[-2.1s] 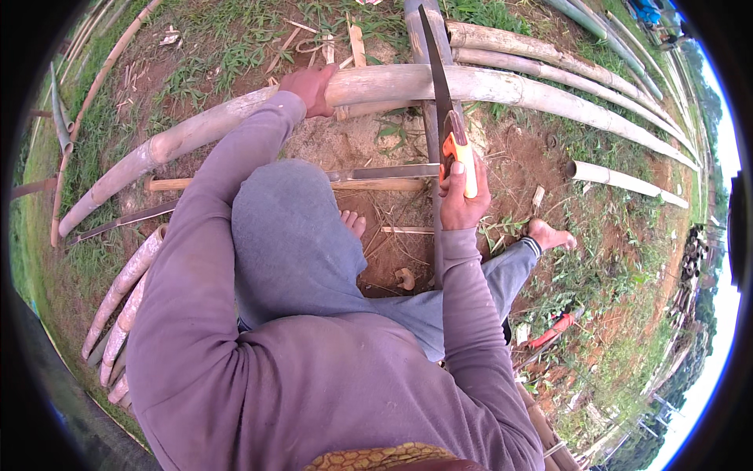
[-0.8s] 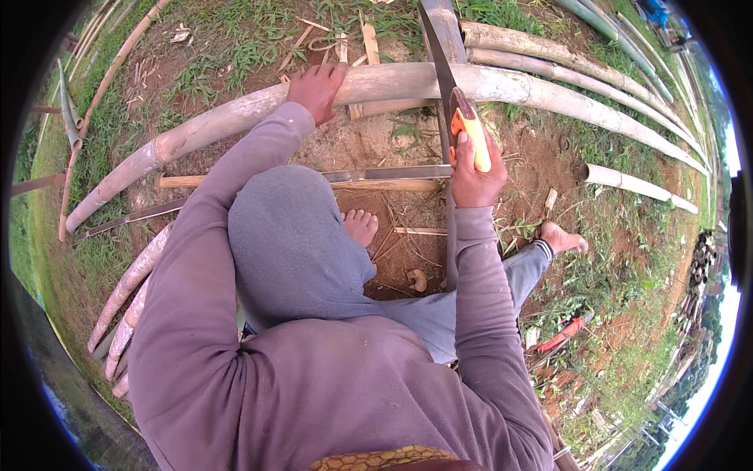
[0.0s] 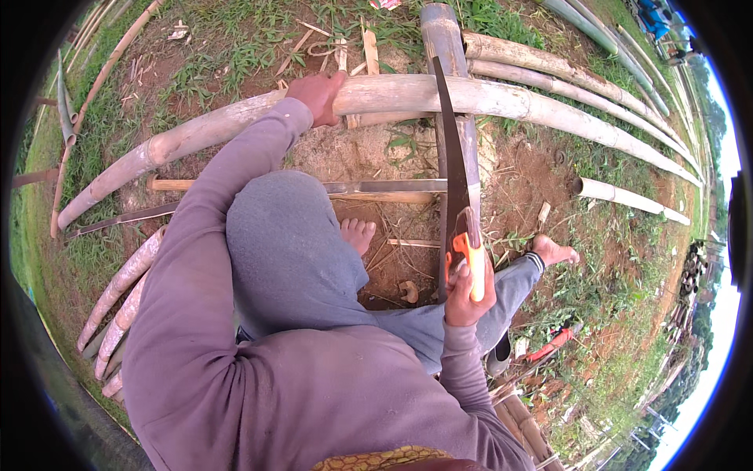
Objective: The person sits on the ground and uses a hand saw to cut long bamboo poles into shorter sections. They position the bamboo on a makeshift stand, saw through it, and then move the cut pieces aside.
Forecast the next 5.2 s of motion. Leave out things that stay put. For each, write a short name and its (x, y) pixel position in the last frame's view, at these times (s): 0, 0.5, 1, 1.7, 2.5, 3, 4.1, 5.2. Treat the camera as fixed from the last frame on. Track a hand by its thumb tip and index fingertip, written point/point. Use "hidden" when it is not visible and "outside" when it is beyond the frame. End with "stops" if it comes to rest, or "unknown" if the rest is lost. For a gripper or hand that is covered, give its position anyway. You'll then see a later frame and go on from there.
hand saw with orange handle: (460, 194) (459, 175) (459, 143) (461, 210) (460, 93) stops
right hand: (462, 253)/(474, 234) (467, 234)/(476, 216) (469, 201)/(476, 187) (463, 277)/(476, 257) (469, 145)/(474, 135) (465, 162)/(470, 151) (468, 146)/(475, 135) (472, 135)/(474, 127)

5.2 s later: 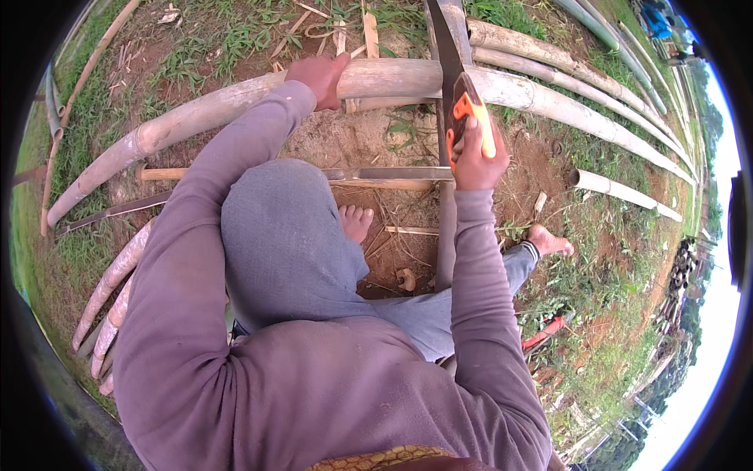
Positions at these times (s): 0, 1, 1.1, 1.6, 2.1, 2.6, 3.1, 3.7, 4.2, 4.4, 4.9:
hand saw with orange handle: (456, 78) (455, 112) (454, 71) (457, 84) (455, 113) (458, 103) (464, 195) (445, 100) (450, 94) (451, 83) (458, 73)
left hand: (334, 106)/(342, 67) (333, 108)/(340, 70) (333, 108)/(340, 69) (333, 104)/(341, 65) (330, 105)/(339, 67) (322, 106)/(331, 62) (319, 104)/(327, 64) (318, 104)/(328, 61) (320, 103)/(336, 57) (330, 97)/(350, 48) (337, 99)/(349, 50)
right hand: (469, 119)/(470, 111) (469, 174)/(470, 162) (467, 114)/(468, 107) (468, 141)/(471, 130) (459, 174)/(466, 160) (442, 130)/(456, 125) (453, 243)/(465, 233) (433, 128)/(440, 127) (442, 117)/(446, 118) (442, 101)/(445, 108) (451, 77)/(453, 90)

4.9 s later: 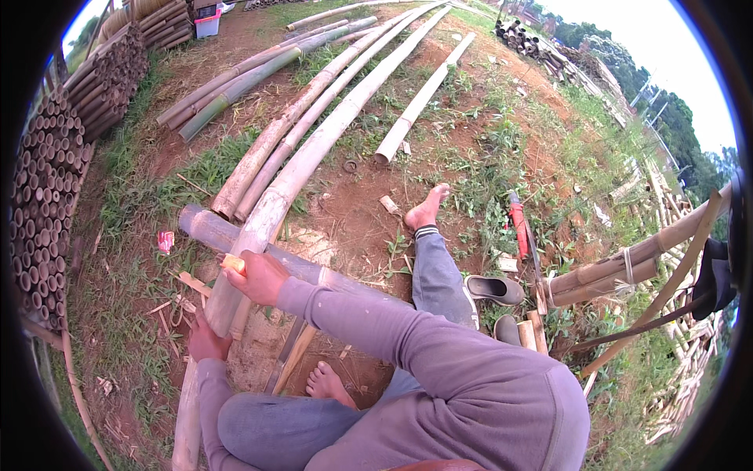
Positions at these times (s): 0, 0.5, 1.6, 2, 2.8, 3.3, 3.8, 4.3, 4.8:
hand saw with orange handle: (232, 263) (301, 305) (232, 269) (231, 268) (277, 289) (249, 274) (298, 299) (293, 303) (270, 286)
long thick pale bamboo pole: (227, 292) (226, 301) (231, 298) (232, 296) (239, 304) stops
left hand: (227, 338)/(197, 309) (231, 341)/(203, 316) (232, 336)/(205, 311) (232, 340)/(208, 314) (238, 348)/(214, 323) stops
right hand: (230, 272)/(245, 270) (343, 321)/(346, 319) (264, 278)/(272, 282) (263, 274)/(270, 278) (324, 306)/(332, 307) (281, 288)/(284, 289) (351, 316)/(354, 316) (343, 319)/(349, 321) (313, 309)/(316, 307)

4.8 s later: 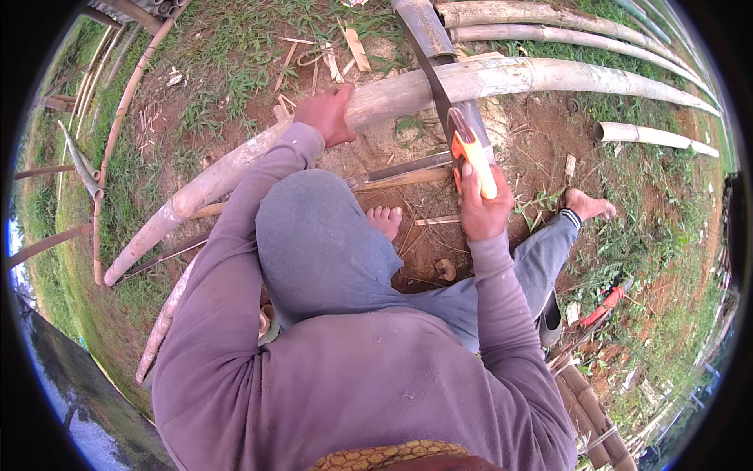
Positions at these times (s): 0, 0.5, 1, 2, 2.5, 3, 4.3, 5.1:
hand saw with orange handle: (449, 112) (446, 92) (443, 92) (443, 90) (446, 90) (443, 81) (469, 196) (442, 86)
left hand: (350, 132)/(347, 95) (349, 130)/(350, 87) (352, 128)/(349, 89) (351, 125)/(352, 82) (352, 125)/(354, 84) (354, 124)/(355, 82) (347, 130)/(346, 88) (350, 125)/(350, 81)
right hand: (465, 171)/(467, 171) (464, 149)/(464, 151) (463, 146)/(468, 146) (460, 137)/(467, 143) (466, 147)/(471, 150) (459, 130)/(461, 135) (481, 251)/(483, 246) (454, 137)/(457, 142)

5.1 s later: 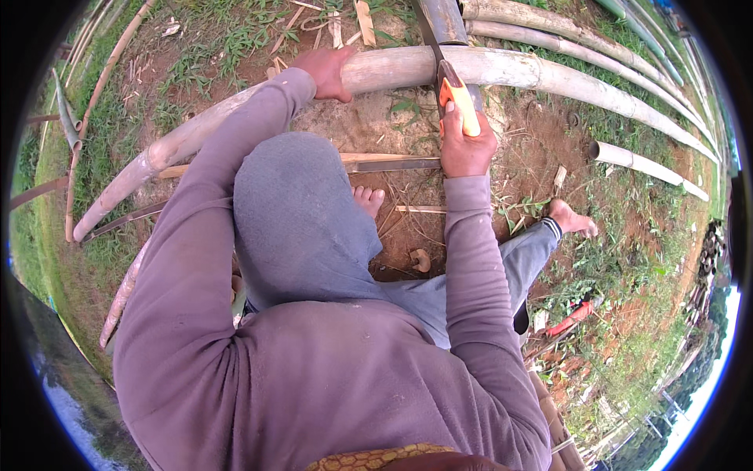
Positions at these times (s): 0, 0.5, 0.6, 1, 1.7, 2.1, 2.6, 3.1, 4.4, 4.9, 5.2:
hand saw with orange handle: (446, 73) (449, 77) (449, 115) (450, 72) (450, 132) (446, 82) (447, 82) (450, 91) (453, 198) (452, 196) (445, 120)
right hand: (449, 126)/(451, 133) (453, 123)/(455, 131) (462, 172)/(463, 176) (457, 124)/(458, 130) (457, 181)/(458, 184) (452, 135)/(454, 142) (452, 129)/(454, 135) (458, 136)/(458, 145) (453, 239)/(455, 237) (452, 246)/(455, 243) (445, 165)/(454, 161)

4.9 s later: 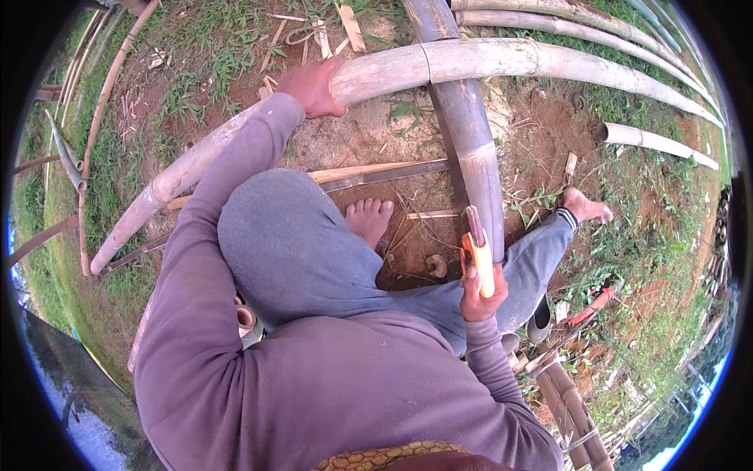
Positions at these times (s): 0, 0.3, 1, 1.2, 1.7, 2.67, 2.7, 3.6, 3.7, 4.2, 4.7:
hand saw with orange handle: (465, 203) (452, 125) (461, 145) (462, 138) (461, 145) (457, 160) (457, 159) (456, 135) (450, 110) stops
long thick pale bamboo pole: (380, 71) (383, 72) (397, 91) (399, 90) (400, 96) (395, 89) (394, 88) (393, 77) (392, 74) stops
left hand: (338, 112)/(339, 67) (343, 113)/(339, 66) (374, 124)/(370, 80) (380, 125)/(376, 78) (381, 127)/(382, 75) (374, 131)/(378, 72) (374, 127)/(379, 70) (371, 111)/(380, 61) (373, 109)/(384, 61) (371, 104)/(380, 61) (368, 100)/(380, 61)
right hand: (468, 254)/(470, 251) (455, 173)/(464, 168) (469, 199)/(484, 177) (471, 192)/(482, 171) (468, 200)/(476, 198) (458, 215)/(461, 208) (459, 214)/(462, 207) (461, 194)/(464, 198) (453, 160)/(460, 168) (454, 155)/(460, 162) (451, 165)/(457, 169)

